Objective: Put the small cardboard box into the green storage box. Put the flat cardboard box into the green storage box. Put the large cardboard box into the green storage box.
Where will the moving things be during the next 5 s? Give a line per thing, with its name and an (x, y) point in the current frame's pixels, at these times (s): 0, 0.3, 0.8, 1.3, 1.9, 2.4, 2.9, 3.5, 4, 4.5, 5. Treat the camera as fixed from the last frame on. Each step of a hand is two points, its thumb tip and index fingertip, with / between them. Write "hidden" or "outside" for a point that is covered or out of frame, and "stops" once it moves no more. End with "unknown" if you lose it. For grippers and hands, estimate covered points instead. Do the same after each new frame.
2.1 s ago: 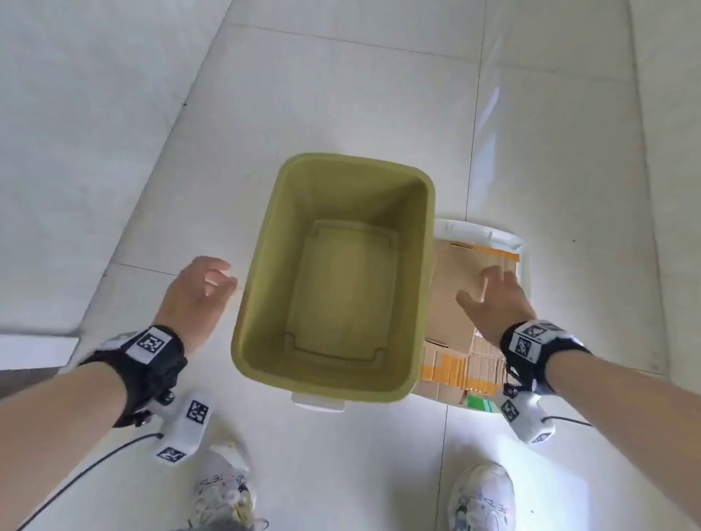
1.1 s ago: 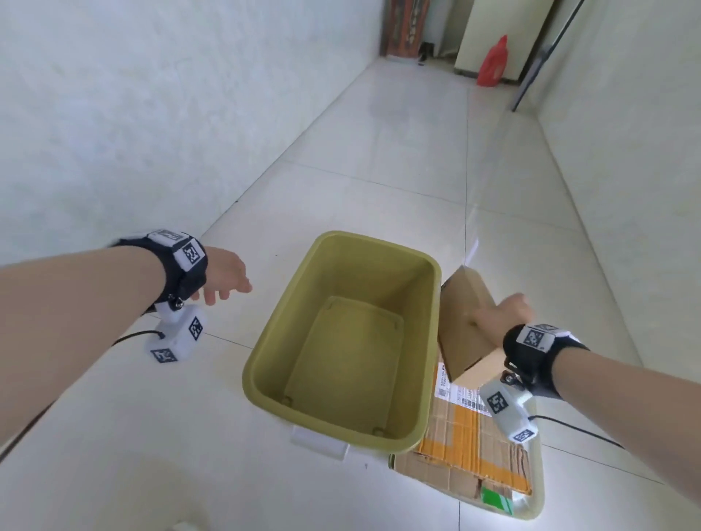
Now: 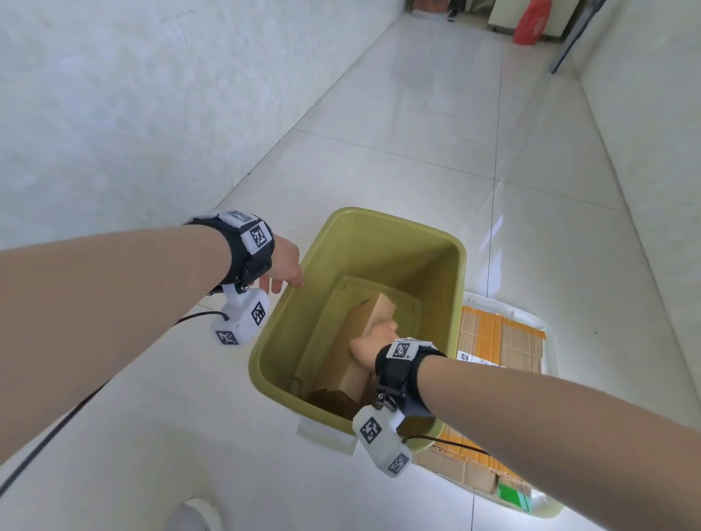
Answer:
small brown cardboard box: (353, 353) (325, 322) (367, 340) (367, 340) (367, 340) (367, 340) (367, 340) hidden hidden hidden hidden
flattened cardboard box with orange tape: (491, 359) (491, 359) (491, 359) (490, 388) (483, 378) (511, 336) (517, 242) (349, 332) (356, 342) stops
large flattened cardboard box with green labels: (473, 475) (473, 475) (473, 475) (473, 475) (473, 475) (473, 475) (473, 475) (473, 475) (473, 475) (473, 475) (486, 368)
left hand: (301, 285)/(284, 286) (304, 290)/(283, 290) (297, 293)/(279, 296) (297, 295)/(278, 299) (296, 298)/(276, 300) (286, 297)/(270, 298) (281, 300)/(265, 297) (273, 300)/(258, 298) (278, 299)/(260, 301) (287, 316)/(263, 311) (284, 316)/(262, 310)
right hand: (356, 344)/(393, 328) (334, 349)/(349, 312) (503, 236)/(492, 234) (483, 416)/(505, 397) (481, 380)/(506, 382) (535, 313)/(541, 319) (566, 234)/(560, 251) (385, 326)/(379, 327) (469, 256)/(461, 254) (509, 460)/(522, 456) (498, 363)/(510, 369)

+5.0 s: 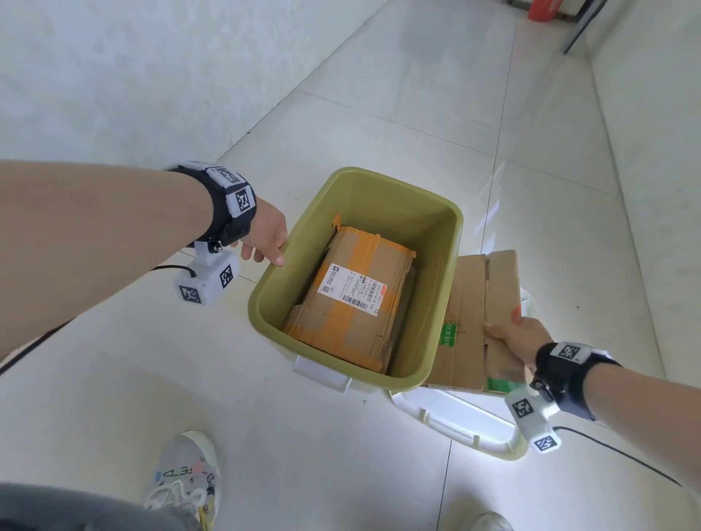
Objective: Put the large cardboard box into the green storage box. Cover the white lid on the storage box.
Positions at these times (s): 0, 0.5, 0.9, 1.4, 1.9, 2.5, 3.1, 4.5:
large flattened cardboard box with green labels: (473, 323) (556, 215) (485, 184) (351, 269) (354, 296) (354, 296) (354, 296) hidden
white plastic lid: (466, 416) (466, 416) (466, 416) (466, 416) (466, 416) (473, 348) (491, 322) (419, 308)
left hand: (284, 265)/(262, 258) (281, 257)/(270, 250) (277, 257)/(268, 251) (278, 251)/(271, 250) (292, 252)/(272, 248) (292, 252)/(274, 243) (279, 258)/(267, 261) (306, 322)/(310, 328)
right hand: (484, 324)/(495, 331) (572, 212)/(589, 211) (532, 173)/(531, 173) (379, 273)/(386, 272) (443, 247)/(431, 255) (503, 394)/(530, 404) (546, 309)/(536, 308) (317, 319)/(351, 322)

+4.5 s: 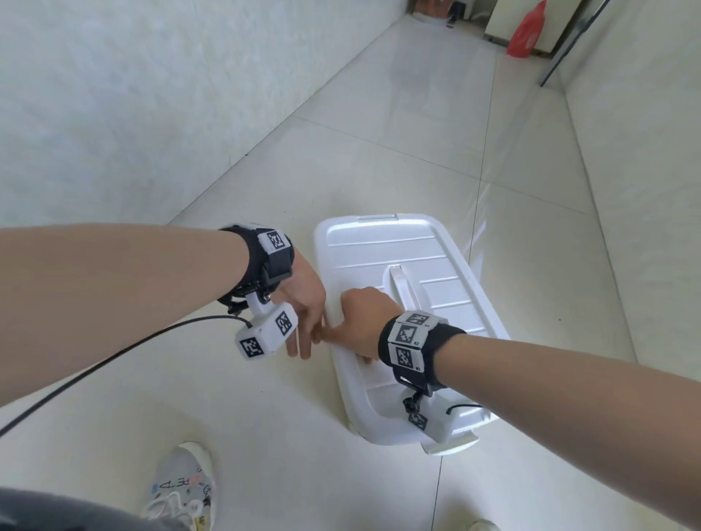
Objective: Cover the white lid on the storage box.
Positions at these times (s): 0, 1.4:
white plastic lid: (407, 312) (440, 320)
left hand: (304, 332)/(307, 338) (335, 305)/(313, 299)
right hand: (315, 330)/(346, 332) (511, 339)/(523, 372)

